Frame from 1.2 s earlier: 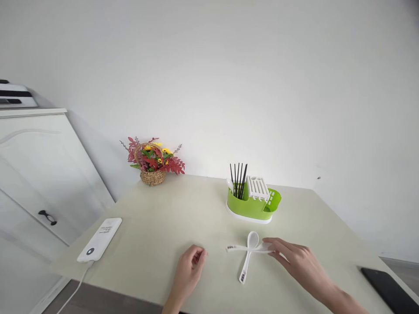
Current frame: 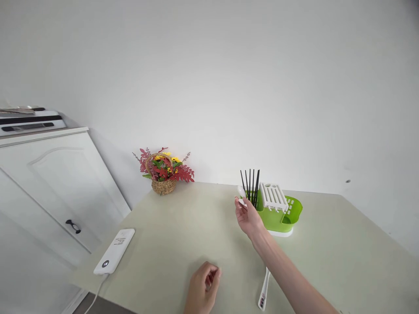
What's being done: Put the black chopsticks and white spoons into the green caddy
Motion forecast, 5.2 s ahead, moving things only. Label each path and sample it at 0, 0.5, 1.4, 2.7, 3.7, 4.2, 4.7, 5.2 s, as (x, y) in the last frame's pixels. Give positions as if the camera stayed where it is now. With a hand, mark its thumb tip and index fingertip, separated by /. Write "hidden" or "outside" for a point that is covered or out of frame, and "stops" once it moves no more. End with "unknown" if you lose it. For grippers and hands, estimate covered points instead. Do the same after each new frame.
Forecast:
green utensil caddy: (275, 214) (275, 214) (275, 214) (275, 214) (265, 215) (285, 211) (318, 211) (318, 211)
white spoon: (265, 285) (265, 285) (265, 275) (252, 197) (248, 204) hidden hidden hidden
right hand: (240, 197)/(243, 199) (242, 199)/(246, 204) (266, 251)/(275, 262) (256, 196)/(258, 198) (257, 210)/(259, 189) (283, 206)/(288, 185) (317, 213)/(324, 190) (311, 284)/(313, 259)

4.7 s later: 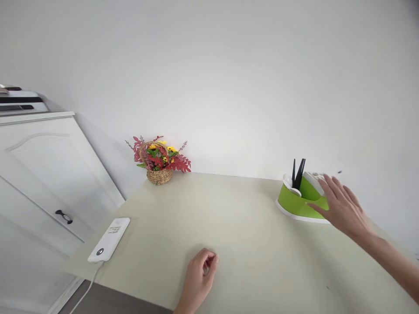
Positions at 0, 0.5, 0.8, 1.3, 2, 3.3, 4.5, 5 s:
right hand: (311, 200)/(319, 178) (301, 265)/(304, 242) (290, 266)/(294, 243) (288, 262)/(294, 242) (282, 258)/(290, 240) (283, 257)/(289, 238) (286, 261)/(290, 242) (318, 237)/(323, 227)

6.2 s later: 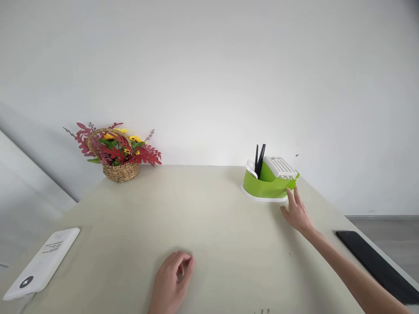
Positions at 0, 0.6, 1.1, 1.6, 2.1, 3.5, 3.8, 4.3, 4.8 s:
green utensil caddy: (270, 182) (242, 188) (223, 195) stops
bunch of black chopsticks: (259, 161) (259, 161) (259, 161) (259, 161) (259, 161) (207, 171) (196, 147) (143, 197) (117, 246)
left hand: (194, 259)/(194, 270) (195, 260)/(194, 271) (193, 261)/(192, 274) (194, 261)/(192, 273) (194, 256)/(193, 269) (214, 149)/(209, 153) (185, 119)/(185, 124) (150, 164)/(149, 166) (149, 207)/(145, 209)
right hand: (282, 205)/(286, 187) (256, 215)/(257, 194) (233, 225)/(237, 202) (234, 227)/(235, 203) (249, 222)/(253, 205) (247, 222)/(249, 210) (247, 222)/(249, 210) unknown

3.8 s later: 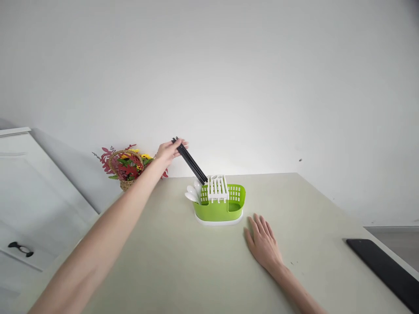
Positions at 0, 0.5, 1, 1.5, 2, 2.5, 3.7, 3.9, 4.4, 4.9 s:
bunch of black chopsticks: (191, 161) (150, 204) (129, 244) (133, 249) (137, 251) stops
left hand: (183, 138)/(184, 142) (157, 177)/(157, 179) (156, 215)/(154, 217) (157, 218)/(152, 214) (163, 198)/(156, 197) (197, 179)/(200, 170) (204, 196)/(205, 193) (205, 199)/(204, 195) (203, 202)/(202, 198) (204, 198)/(203, 198)

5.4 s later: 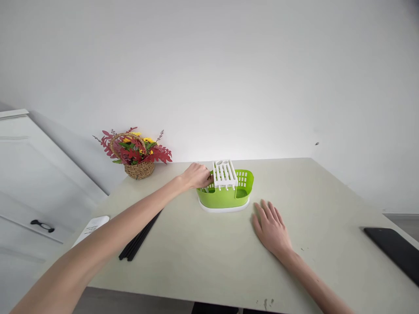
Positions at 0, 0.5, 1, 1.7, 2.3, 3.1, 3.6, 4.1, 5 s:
green utensil caddy: (225, 189) (225, 189) (225, 189) (225, 189) (225, 189) (225, 189) (225, 189) (225, 189) (230, 195)
bunch of white spoons: (203, 184) (203, 186) (205, 189) (200, 186) (149, 184) (178, 225) (182, 232) (183, 232) (165, 232)
left hand: (209, 178)/(203, 182) (208, 174)/(200, 174) (209, 184)/(202, 182) (200, 174)/(192, 173) (150, 173)/(146, 181) (181, 211)/(170, 210) (185, 218)/(175, 216) (186, 220)/(183, 215) (229, 186)/(226, 169)

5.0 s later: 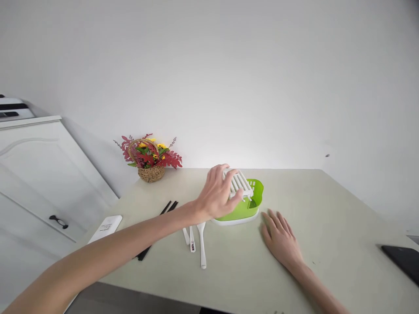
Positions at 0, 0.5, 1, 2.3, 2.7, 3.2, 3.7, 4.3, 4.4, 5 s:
green utensil caddy: (241, 201) (228, 186) (197, 182) (193, 183) stops
left hand: (241, 190)/(238, 175) (235, 181)/(239, 167) (191, 175)/(197, 162) (188, 241)/(193, 221) (160, 237)/(157, 222) (155, 244)/(149, 231) (153, 245)/(149, 232) (151, 239)/(151, 237) (152, 239)/(151, 237) (147, 237)/(149, 230)

